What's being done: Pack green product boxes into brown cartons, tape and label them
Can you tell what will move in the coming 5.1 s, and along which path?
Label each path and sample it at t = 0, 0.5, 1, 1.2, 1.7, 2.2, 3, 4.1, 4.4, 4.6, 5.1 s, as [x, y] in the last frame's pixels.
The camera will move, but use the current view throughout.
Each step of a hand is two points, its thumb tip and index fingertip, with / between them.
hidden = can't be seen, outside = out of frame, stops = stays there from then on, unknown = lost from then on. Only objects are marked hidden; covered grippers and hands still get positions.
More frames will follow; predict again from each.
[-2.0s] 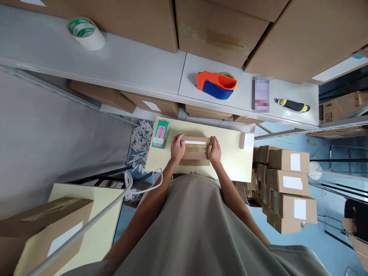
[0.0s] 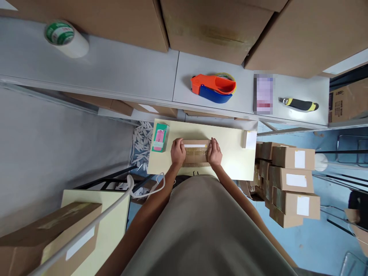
small brown carton: [196, 152] [196, 152] [196, 154] [199, 157] [190, 156] stops
orange and blue tape dispenser: [214, 87] [214, 87] [214, 87] [214, 87] [214, 87] [200, 158] [194, 175] [205, 164] [207, 155] stops
left hand: [181, 143]/[184, 139] [181, 142]/[184, 139] [183, 146]/[186, 137] [188, 137]/[192, 129] [199, 136]/[200, 128] [196, 170]/[193, 167] [186, 167]/[186, 165] [167, 152]/[167, 154] [166, 147]/[166, 150] [166, 149]/[166, 152] [168, 150]/[167, 153]
right hand: [211, 145]/[211, 138] [211, 145]/[211, 137] [210, 143]/[210, 137] [214, 121]/[214, 108] [214, 98]/[216, 93] [195, 168]/[197, 164] [193, 182]/[196, 174] [201, 169]/[214, 166] [202, 159]/[216, 157] [199, 158]/[211, 156] [199, 157]/[211, 155]

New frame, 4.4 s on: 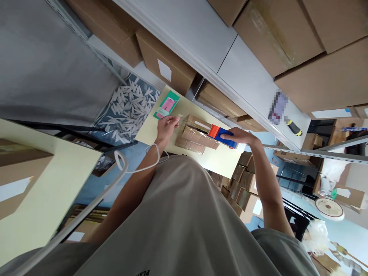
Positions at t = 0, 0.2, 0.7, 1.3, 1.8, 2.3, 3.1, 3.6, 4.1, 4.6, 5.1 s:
small brown carton: [196, 134] [196, 134] [196, 134] [196, 134] [196, 134] [196, 134] [207, 137] [207, 137] [207, 138] [210, 138] [224, 144]
orange and blue tape dispenser: [222, 136] [216, 135] [213, 137] [218, 138] [218, 138] [213, 136] [225, 141] [233, 147] [223, 149] [228, 143] [257, 83]
left hand: [181, 116]/[177, 119] [178, 118]/[174, 122] [177, 121]/[174, 124] [184, 122]/[177, 125] [182, 121]/[177, 124] [184, 118]/[176, 111] [200, 124]/[197, 115] [202, 124]/[197, 115] [202, 125]/[197, 115] [223, 151]/[230, 141] [255, 116]/[274, 96]
right hand: [218, 138]/[226, 142] [212, 137]/[219, 141] [208, 139]/[216, 141] [216, 141]/[218, 143] [214, 140]/[218, 143] [210, 138]/[216, 140] [223, 143]/[224, 147] [228, 148]/[234, 151] [221, 150]/[222, 152] [228, 150]/[228, 147] [260, 100]/[255, 93]

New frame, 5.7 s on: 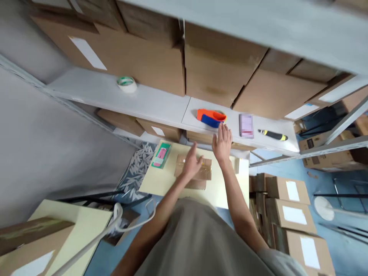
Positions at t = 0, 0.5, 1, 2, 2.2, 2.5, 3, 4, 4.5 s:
small brown carton: [195, 171] [195, 168] [197, 168] [198, 162] [199, 168] [200, 172] [200, 168] [93, 245] outside
left hand: [202, 155]/[198, 142] [191, 167]/[180, 162] [178, 164]/[179, 163] [170, 162]/[178, 164] unknown
right hand: [216, 135]/[219, 123] [203, 167]/[213, 165] [212, 169]/[212, 162] [224, 169]/[218, 170] [219, 172]/[215, 173] [209, 173]/[216, 171] [207, 174]/[216, 165] [128, 216]/[137, 206] [46, 273]/[65, 256]

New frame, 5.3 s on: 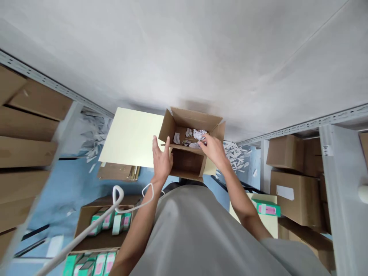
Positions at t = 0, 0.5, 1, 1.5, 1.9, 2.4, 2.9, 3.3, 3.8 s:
small brown carton: [187, 164] [187, 164] [187, 164] [187, 164] [187, 164] [187, 164] [187, 165] [201, 179] [248, 230]
bunch of crumpled paper: hidden hidden hidden [201, 157] [193, 159] [184, 157] [184, 163] stops
left hand: [170, 153]/[169, 137] [165, 158]/[169, 140] [166, 161]/[170, 144] [171, 148]/[172, 143] [174, 144]/[168, 135] [175, 144]/[165, 134] [173, 160]/[166, 155] [180, 169]/[180, 168] [230, 202]/[230, 201]

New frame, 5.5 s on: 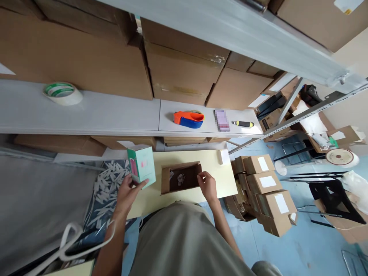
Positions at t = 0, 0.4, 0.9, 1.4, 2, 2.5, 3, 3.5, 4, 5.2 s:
small brown carton: [182, 178] [180, 179] [181, 180] [180, 181] [182, 180] [182, 179] [168, 196] outside outside outside
green product box: [141, 166] [188, 172] [180, 178] [180, 176] outside stops
left hand: [148, 177]/[140, 173] [183, 185]/[179, 172] [165, 189]/[171, 175] [165, 183]/[174, 174] [161, 182]/[157, 171] [155, 183]/[154, 186] [138, 212]/[140, 214] outside outside outside
right hand: [199, 176]/[198, 176] [195, 180]/[193, 177] [195, 183]/[196, 169] [193, 182]/[190, 170] [202, 176]/[204, 172] [202, 176]/[203, 180] [191, 186]/[193, 189] outside/[103, 275] outside outside

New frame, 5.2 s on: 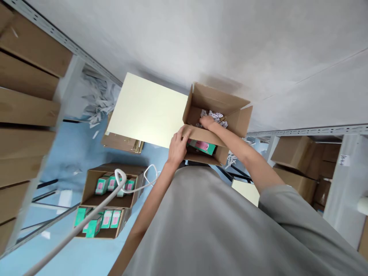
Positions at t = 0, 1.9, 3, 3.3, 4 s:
small brown carton: [206, 153] [206, 153] [203, 147] [203, 149] [240, 205]
crumpled paper wad: [204, 117] [202, 145] stops
left hand: [182, 141]/[189, 127] [188, 141]/[188, 127] [187, 147]/[180, 133] [184, 149]/[183, 146] [237, 195]/[238, 192]

